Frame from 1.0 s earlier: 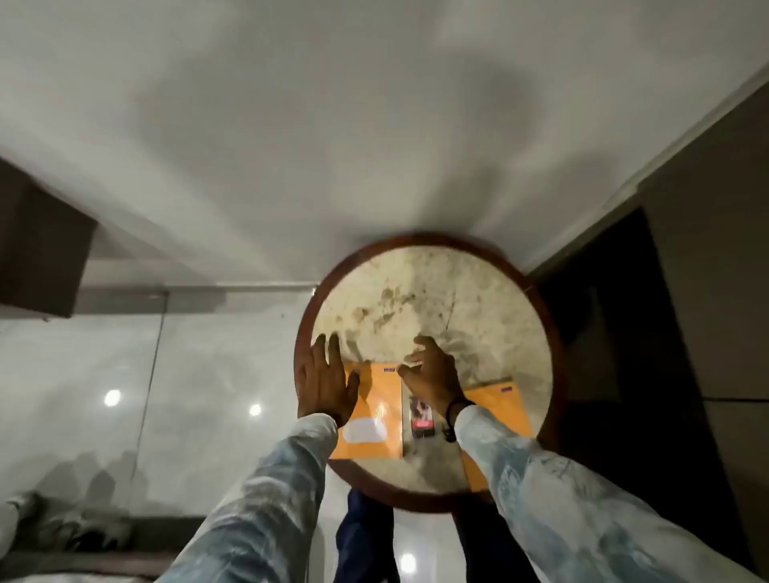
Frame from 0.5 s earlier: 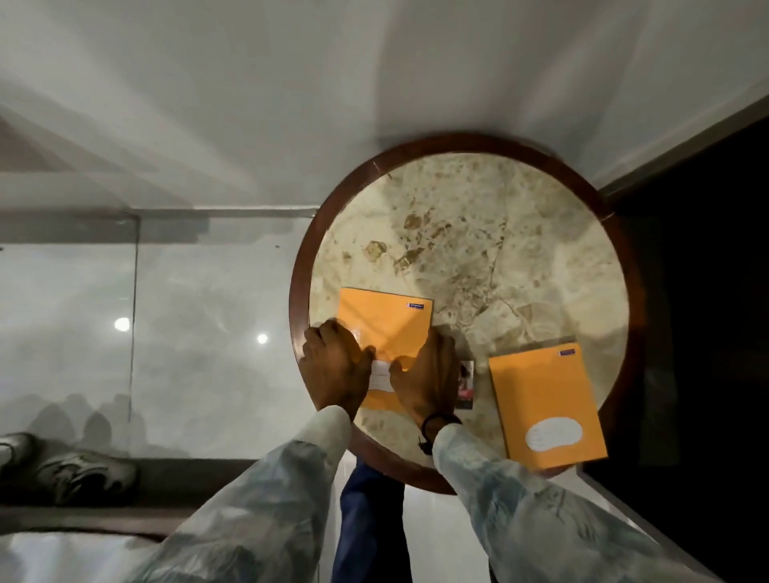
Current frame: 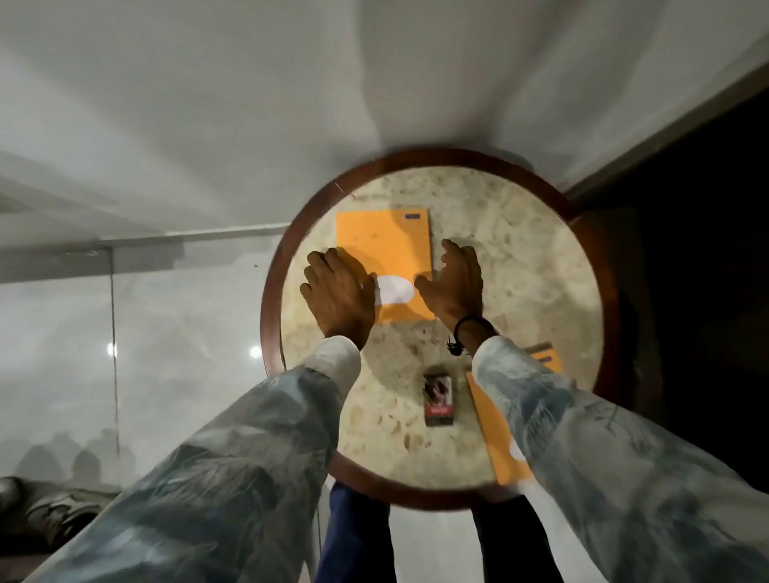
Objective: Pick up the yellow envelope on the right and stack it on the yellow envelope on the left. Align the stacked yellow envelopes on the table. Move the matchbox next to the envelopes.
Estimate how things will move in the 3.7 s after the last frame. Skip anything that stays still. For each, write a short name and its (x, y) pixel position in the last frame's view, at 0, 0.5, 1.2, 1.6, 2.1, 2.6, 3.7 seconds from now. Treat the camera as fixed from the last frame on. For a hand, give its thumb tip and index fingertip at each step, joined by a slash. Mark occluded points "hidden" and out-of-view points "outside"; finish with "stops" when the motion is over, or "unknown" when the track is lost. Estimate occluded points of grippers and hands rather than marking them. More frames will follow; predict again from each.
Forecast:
yellow envelope with white label: (384, 264) (392, 268) hidden hidden (400, 257) hidden hidden
yellow envelope with white label: (514, 415) (529, 411) (395, 262) (388, 263) (401, 266) (395, 261) (391, 270)
small red and black matchbox: (439, 399) (439, 399) (439, 399) (439, 399) (439, 399) (439, 399) (493, 271)
left hand: (372, 275)/(335, 263) (523, 447)/(494, 426) (360, 270)/(347, 266) (362, 275)/(343, 258) (361, 279)/(337, 255) (362, 269)/(339, 246) (418, 276)/(407, 237)
right hand: (419, 280)/(441, 250) (535, 437)/(583, 395) (428, 279)/(444, 259) (418, 269)/(430, 276) (434, 268)/(459, 239) (429, 255)/(438, 245) (481, 280)/(511, 252)

